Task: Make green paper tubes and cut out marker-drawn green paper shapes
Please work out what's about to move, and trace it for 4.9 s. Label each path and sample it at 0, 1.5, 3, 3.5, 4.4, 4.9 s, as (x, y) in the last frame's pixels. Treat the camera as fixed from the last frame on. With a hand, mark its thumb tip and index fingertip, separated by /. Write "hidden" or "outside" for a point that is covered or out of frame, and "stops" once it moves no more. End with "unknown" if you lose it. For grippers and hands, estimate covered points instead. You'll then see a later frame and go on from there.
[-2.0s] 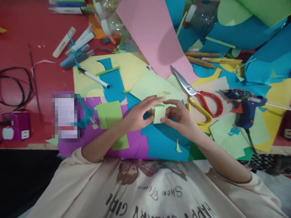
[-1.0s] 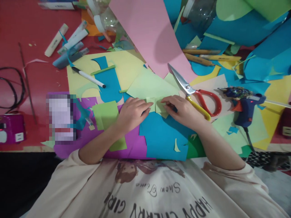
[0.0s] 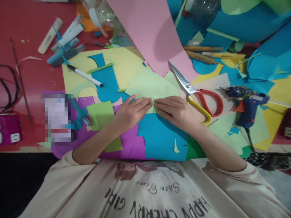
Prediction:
white marker pen: (87, 76) (87, 76) (82, 66) (189, 70) (182, 82) (198, 78)
black marker cap: (71, 68) (71, 68) (71, 58) (186, 55) (172, 74) (169, 72)
left hand: (145, 110)/(154, 105) (147, 111)/(154, 107) (144, 111)/(148, 110) (146, 112)/(154, 108) stops
right hand: (158, 110)/(153, 108) (163, 116)/(155, 115) (100, 72)/(94, 76) (186, 66)/(181, 70) (171, 80)/(171, 74) (197, 74)/(187, 66)

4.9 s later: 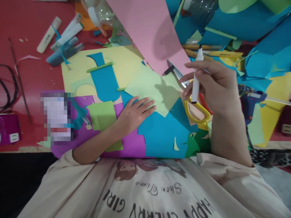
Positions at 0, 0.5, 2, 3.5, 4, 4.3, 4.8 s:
white marker pen: (197, 76) (168, 102) (177, 103) (182, 103) (187, 103) (198, 100) (171, 98)
left hand: (146, 111)/(155, 108) (146, 110)/(155, 109) (147, 112)/(155, 110) (146, 113)/(156, 110) (146, 113)/(156, 109) (147, 114)/(156, 109) (151, 118)/(156, 110)
right hand: (196, 71)/(186, 64) (158, 108)/(162, 104) (160, 101)/(162, 104) (167, 98)/(170, 102) (170, 99)/(175, 104) (178, 92)/(179, 97) (157, 95)/(161, 99)

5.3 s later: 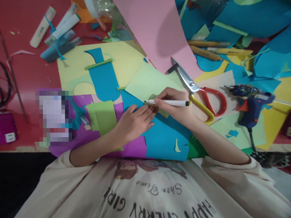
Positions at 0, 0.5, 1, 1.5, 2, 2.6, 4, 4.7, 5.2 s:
white marker pen: (168, 102) (168, 102) (171, 100) (175, 101) (178, 102) (185, 75) (185, 96) (177, 100) (176, 100)
black marker cap: (173, 68) (173, 68) (173, 68) (173, 68) (173, 68) (173, 68) (145, 97) (149, 105) (150, 106)
left hand: (153, 120)/(156, 111) (152, 119)/(155, 111) (153, 119)/(157, 109) (153, 119)/(157, 109) (152, 119)/(158, 111) (153, 118)/(157, 111) (140, 101)/(139, 98) (147, 111)/(142, 110) (149, 111)/(145, 112)
right hand: (153, 100)/(158, 104) (154, 100)/(158, 103) (159, 97)/(163, 102) (162, 97)/(170, 103) (165, 98)/(173, 105) (173, 81)/(170, 73) (183, 86)/(175, 95) (168, 97)/(170, 104) (170, 96)/(169, 103)

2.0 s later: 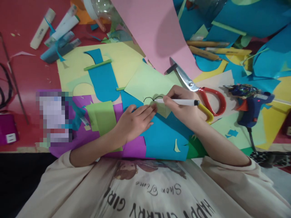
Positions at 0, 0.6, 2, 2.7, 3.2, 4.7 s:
white marker pen: (176, 102) (184, 75) (184, 97) (175, 101) (174, 100) (129, 68)
black marker cap: (171, 68) (171, 68) (144, 97) (148, 106) (149, 107) (113, 78)
left hand: (151, 119)/(157, 111) (152, 118)/(156, 111) (139, 102)/(138, 99) (146, 111)/(141, 110) (147, 111)/(144, 112) (163, 112)/(162, 114)
right hand: (164, 98)/(172, 105) (172, 81)/(169, 73) (181, 86)/(174, 95) (167, 97)/(169, 105) (169, 97)/(168, 104) (163, 99)/(164, 107)

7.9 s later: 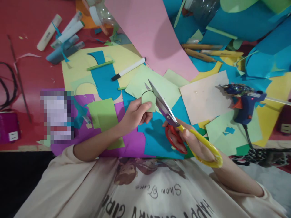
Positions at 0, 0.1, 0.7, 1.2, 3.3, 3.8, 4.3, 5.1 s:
scissors with red and yellow handles: (175, 123) (175, 123) (179, 123) (182, 124) hidden hidden (181, 126) (182, 127)
left hand: (152, 104)/(148, 112) (152, 104)/(148, 112) (151, 104)/(151, 111) (150, 104)/(150, 110) (153, 106)/(153, 118) (153, 106)/(153, 119) (153, 105)/(153, 118) (153, 105)/(153, 116)
right hand: (183, 129)/(163, 129) (184, 129)/(164, 129) (186, 132)/(169, 130) (189, 133)/(170, 130) unknown

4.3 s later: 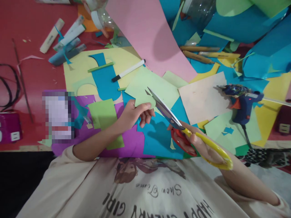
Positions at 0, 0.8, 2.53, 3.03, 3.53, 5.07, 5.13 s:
small light green paper piece: (145, 100) (145, 99) (118, 79) stops
scissors with red and yellow handles: (179, 126) (180, 127) (186, 125) hidden hidden (170, 125) (170, 125)
left hand: (152, 105)/(152, 118) (152, 105)/(152, 116) (149, 96)/(141, 102) (151, 97)/(142, 91) (151, 97)/(141, 91) (155, 100)/(142, 96) (154, 100)/(142, 96)
right hand: (188, 135)/(167, 131) (190, 137)/(169, 133) (211, 134)/(183, 141) unknown

